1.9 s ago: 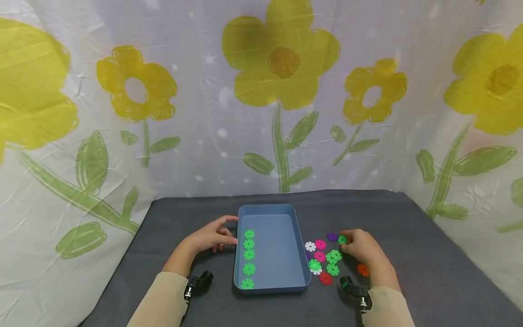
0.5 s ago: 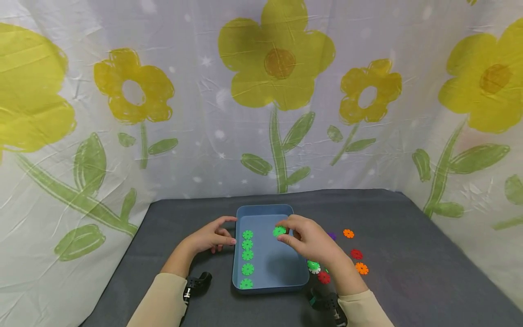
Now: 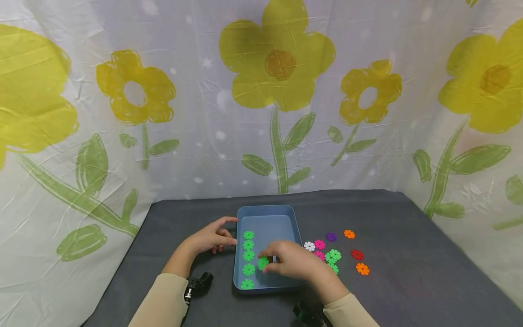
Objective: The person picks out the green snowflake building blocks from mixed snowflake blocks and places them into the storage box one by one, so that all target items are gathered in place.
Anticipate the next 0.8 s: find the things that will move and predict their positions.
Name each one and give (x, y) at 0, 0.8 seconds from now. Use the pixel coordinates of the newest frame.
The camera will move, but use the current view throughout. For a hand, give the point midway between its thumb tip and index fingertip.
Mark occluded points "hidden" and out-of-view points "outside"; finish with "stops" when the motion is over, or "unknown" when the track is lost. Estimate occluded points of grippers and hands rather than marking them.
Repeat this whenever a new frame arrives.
green snowflake block: (263, 263) (260, 283)
right hand: (255, 264) (256, 280)

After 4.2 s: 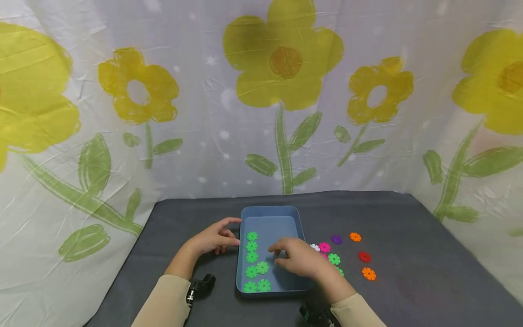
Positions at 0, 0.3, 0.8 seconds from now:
right hand: (266, 255) (277, 242) (313, 243)

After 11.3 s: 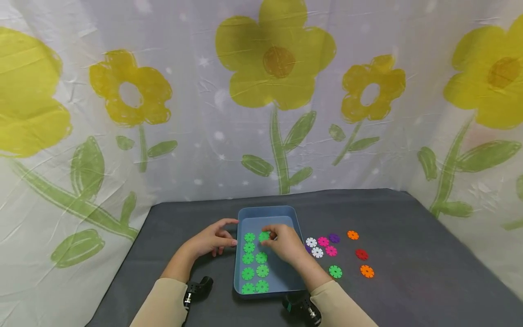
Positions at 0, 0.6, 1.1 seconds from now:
right hand: (255, 235) (258, 239) (264, 228)

